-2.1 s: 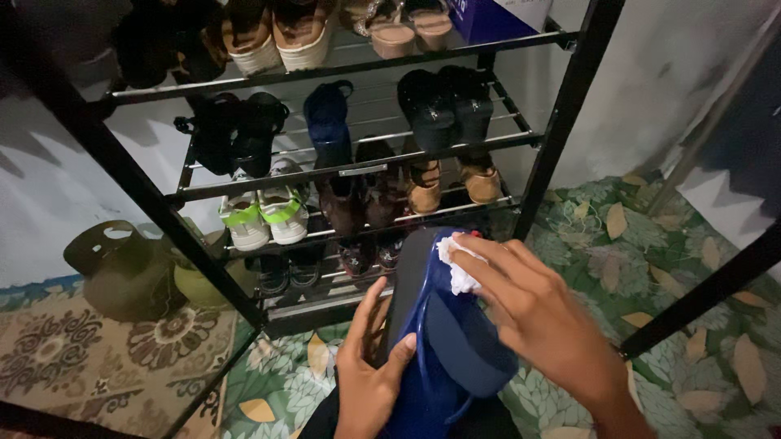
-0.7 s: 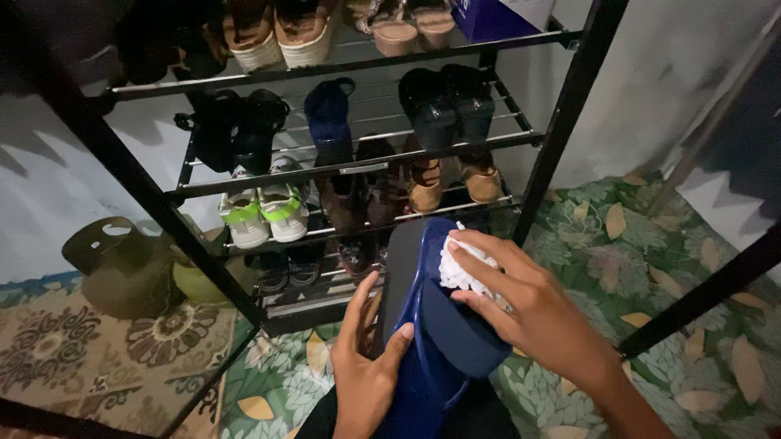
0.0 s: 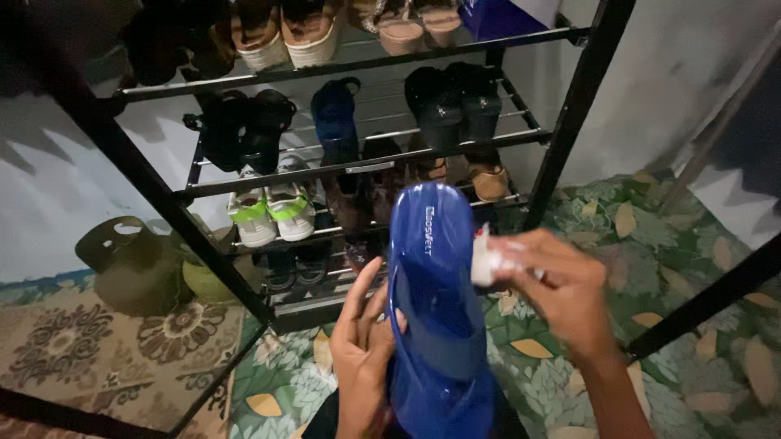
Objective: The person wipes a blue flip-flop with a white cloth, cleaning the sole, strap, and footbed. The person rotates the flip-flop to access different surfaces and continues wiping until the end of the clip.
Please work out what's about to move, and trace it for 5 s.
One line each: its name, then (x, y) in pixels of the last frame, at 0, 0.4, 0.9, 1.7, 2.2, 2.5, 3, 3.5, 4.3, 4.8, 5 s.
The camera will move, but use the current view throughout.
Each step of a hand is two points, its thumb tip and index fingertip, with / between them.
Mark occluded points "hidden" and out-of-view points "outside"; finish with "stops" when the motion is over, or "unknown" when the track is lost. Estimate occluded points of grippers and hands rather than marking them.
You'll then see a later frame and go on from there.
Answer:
blue flip-flop: (439, 311) (435, 298) (440, 296) (442, 276) (417, 249) (434, 267) (404, 253) (404, 273) (407, 312) (406, 317) (405, 320)
crumpled white cloth: (488, 260) (499, 302) (440, 322) (460, 311) (462, 353) (435, 314) (430, 359) (447, 327) (462, 284) (471, 290) (459, 312)
left hand: (400, 311)/(375, 261) (397, 301)/(375, 251) (413, 293)/(389, 249) (412, 275)/(381, 236) (402, 274)/(356, 240) (415, 299)/(387, 261) (387, 293)/(333, 250) (381, 303)/(334, 259) (378, 319)/(395, 306) (383, 329)/(396, 322) (390, 333)/(395, 315)
right hand: (498, 269)/(494, 247) (507, 328)/(510, 299) (460, 359)/(450, 332) (465, 330)/(465, 315) (461, 377)/(461, 356) (437, 349)/(433, 334) (438, 391)/(435, 381) (465, 338)/(468, 329) (473, 308)/(468, 287) (456, 302)/(460, 281) (448, 318)/(453, 289)

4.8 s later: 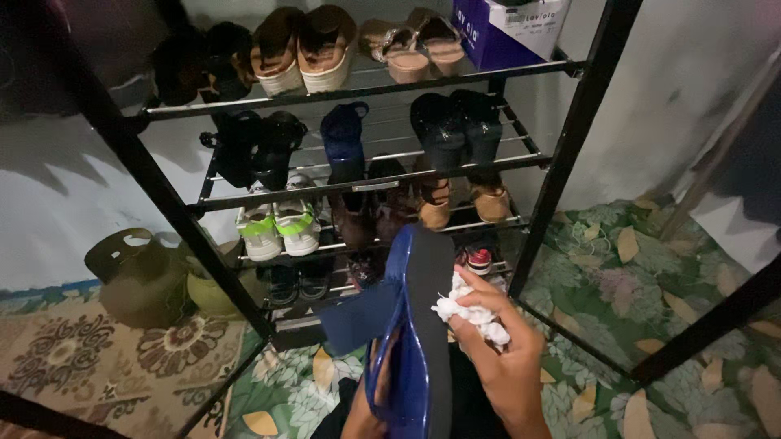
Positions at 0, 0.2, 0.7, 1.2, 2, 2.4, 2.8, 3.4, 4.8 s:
blue flip-flop: (409, 335) (407, 338) (409, 369) (404, 331) (425, 306) (429, 316) (415, 309) (394, 289) (355, 301)
crumpled white cloth: (470, 307) (458, 329) (435, 311) (428, 320) (467, 287) (466, 282) (443, 247) (418, 240) (385, 291)
left hand: (385, 346)/(399, 340) (392, 350)/(398, 332) (426, 406)/(417, 360) (411, 348)/(405, 315) (439, 299)/(428, 269) (444, 309)/(432, 283) (425, 303)/(405, 273) (398, 279)/(381, 265) (331, 285)/(360, 273)
right hand: (455, 319)/(459, 299) (447, 334)/(452, 306) (437, 343)/(430, 321) (426, 332)/(424, 309) (460, 284)/(465, 264) (459, 282)/(462, 262) (435, 247)/(438, 229) (413, 242)/(413, 227) (382, 296)/(378, 278)

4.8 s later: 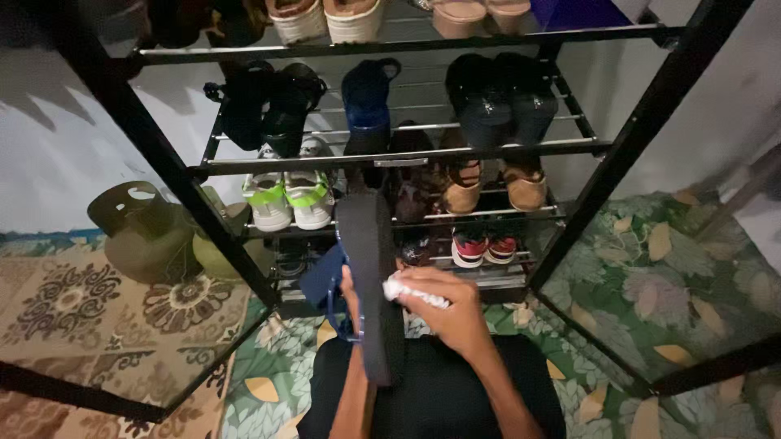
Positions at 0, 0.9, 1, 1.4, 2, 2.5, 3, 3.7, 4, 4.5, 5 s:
blue flip-flop: (369, 289) (365, 294) (364, 293) (375, 292) (395, 299) (401, 298) (403, 297) (384, 296) (373, 294) (382, 289) (409, 302)
crumpled white cloth: (408, 291) (384, 275) (387, 275) (392, 263) (435, 232) (509, 234) (453, 241) (399, 252) (389, 278) (395, 276) (409, 210)
left hand: (344, 269)/(377, 259) (368, 304)/(370, 287) (365, 301)/(374, 286) (358, 285)/(392, 272) (378, 268)/(431, 276) (381, 268)/(431, 281) (381, 267)/(434, 280) (380, 285)/(393, 271) (376, 291)/(381, 276) (391, 288)/(381, 270) (388, 278)/(430, 290)
right hand: (404, 296)/(401, 276) (384, 307)/(379, 286) (380, 306)/(378, 283) (399, 273)/(391, 251) (410, 212)/(428, 213) (483, 204)/(492, 205) (447, 242)/(460, 218) (397, 268)/(394, 241) (387, 295)/(382, 274) (397, 300)/(384, 274) (408, 225)/(407, 193)

